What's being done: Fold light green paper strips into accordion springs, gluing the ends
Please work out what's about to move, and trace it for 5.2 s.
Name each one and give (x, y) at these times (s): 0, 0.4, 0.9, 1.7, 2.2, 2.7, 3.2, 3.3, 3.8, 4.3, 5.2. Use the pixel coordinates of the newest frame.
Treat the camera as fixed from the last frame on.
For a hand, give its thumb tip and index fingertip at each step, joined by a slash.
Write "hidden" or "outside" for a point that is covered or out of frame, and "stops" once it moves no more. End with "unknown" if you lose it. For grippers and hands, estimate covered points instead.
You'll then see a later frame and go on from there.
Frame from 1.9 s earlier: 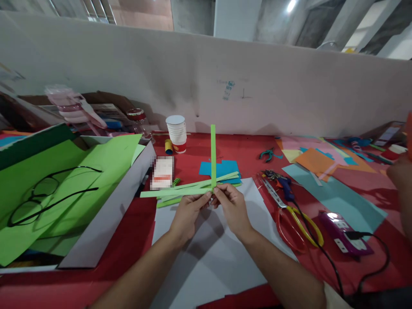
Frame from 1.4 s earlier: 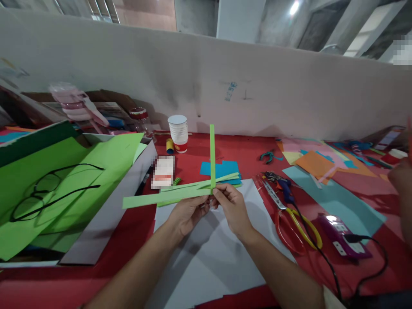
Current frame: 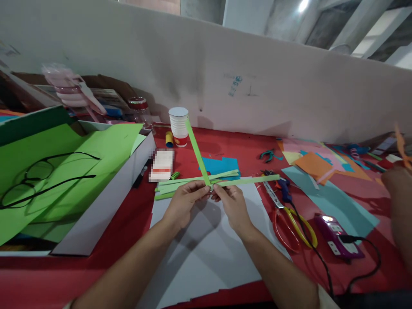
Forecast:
left hand: (212, 188)/(210, 186) (215, 191)/(214, 190) (212, 189)/(208, 189) (212, 188)/(212, 188) (212, 189)/(209, 187) (210, 190)/(206, 187) (209, 189)/(203, 187) (209, 188)/(202, 186) (209, 188)/(208, 186) (211, 187)/(208, 185) (208, 187)/(207, 182)
right hand: (215, 184)/(213, 189) (215, 185)/(217, 193) (223, 179)/(222, 192) (214, 185)/(211, 187) (214, 184)/(213, 185) (213, 188)/(212, 191) (211, 186)/(211, 189) stops

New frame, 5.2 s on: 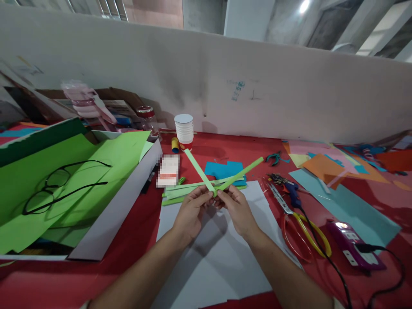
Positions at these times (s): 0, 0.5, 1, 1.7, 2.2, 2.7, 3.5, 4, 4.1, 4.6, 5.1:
left hand: (215, 193)/(213, 188) (219, 196)/(218, 197) (215, 192)/(215, 194) (216, 194)/(214, 192) (217, 195)/(211, 193) (215, 191)/(210, 190) (218, 195)/(214, 195) (215, 195)/(210, 193) (215, 194)/(210, 192) (217, 195)/(210, 189) (217, 194)/(214, 188)

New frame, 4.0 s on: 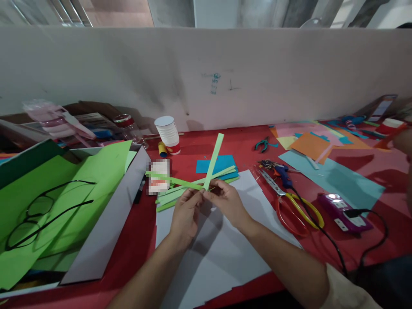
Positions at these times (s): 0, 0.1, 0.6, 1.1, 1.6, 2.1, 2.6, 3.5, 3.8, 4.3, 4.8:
right hand: (205, 192)/(205, 186) (205, 193)/(203, 186) (208, 190)/(205, 187) (207, 190)/(206, 191) (206, 192)/(206, 194) (204, 192)/(206, 190) (210, 187)/(212, 186) (207, 192)/(209, 189) (206, 192)/(206, 187) (207, 194)/(202, 191) (205, 192)/(203, 192)

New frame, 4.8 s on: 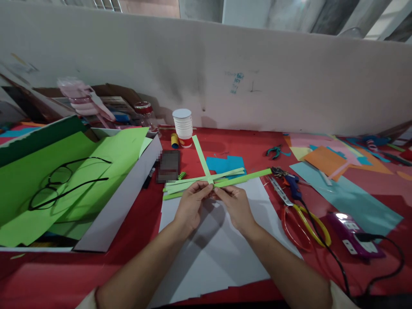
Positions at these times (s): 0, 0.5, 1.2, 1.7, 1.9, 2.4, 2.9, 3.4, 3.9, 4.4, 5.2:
left hand: (214, 185)/(210, 185) (213, 184)/(212, 186) (219, 189)/(220, 190) (214, 186)/(212, 188) (215, 187)/(212, 188) (217, 189)/(215, 189) (215, 187)/(215, 188) (218, 188)/(216, 195) (217, 187)/(217, 194) (216, 188)/(216, 189) (216, 185)/(216, 184)

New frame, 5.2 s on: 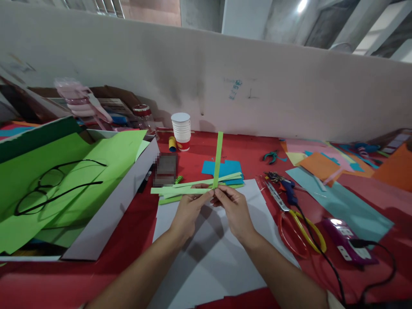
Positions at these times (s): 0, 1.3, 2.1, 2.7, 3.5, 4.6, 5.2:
left hand: (214, 190)/(213, 189) (214, 191)/(216, 193) (216, 194)/(214, 197) (213, 190)/(213, 190) (215, 194)/(208, 196) (212, 192)/(210, 192) (212, 191)/(208, 187)
right hand: (216, 190)/(213, 189) (217, 190)/(213, 189) (216, 191)/(215, 191) (214, 193)/(210, 191) (215, 192)/(214, 196) (211, 197)/(208, 190) (214, 192)/(212, 193)

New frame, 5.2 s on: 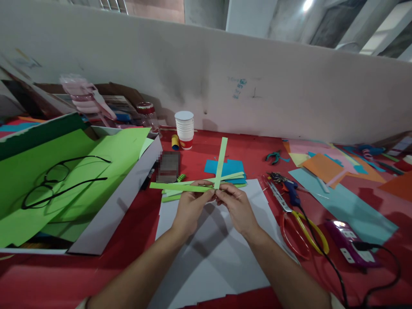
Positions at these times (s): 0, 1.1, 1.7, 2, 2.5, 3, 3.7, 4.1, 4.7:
right hand: (217, 191)/(215, 191) (219, 189)/(218, 190) (216, 192)/(212, 190) (215, 195)/(213, 180) (218, 190)/(214, 193) (220, 187)/(221, 192) (217, 190)/(212, 186) stops

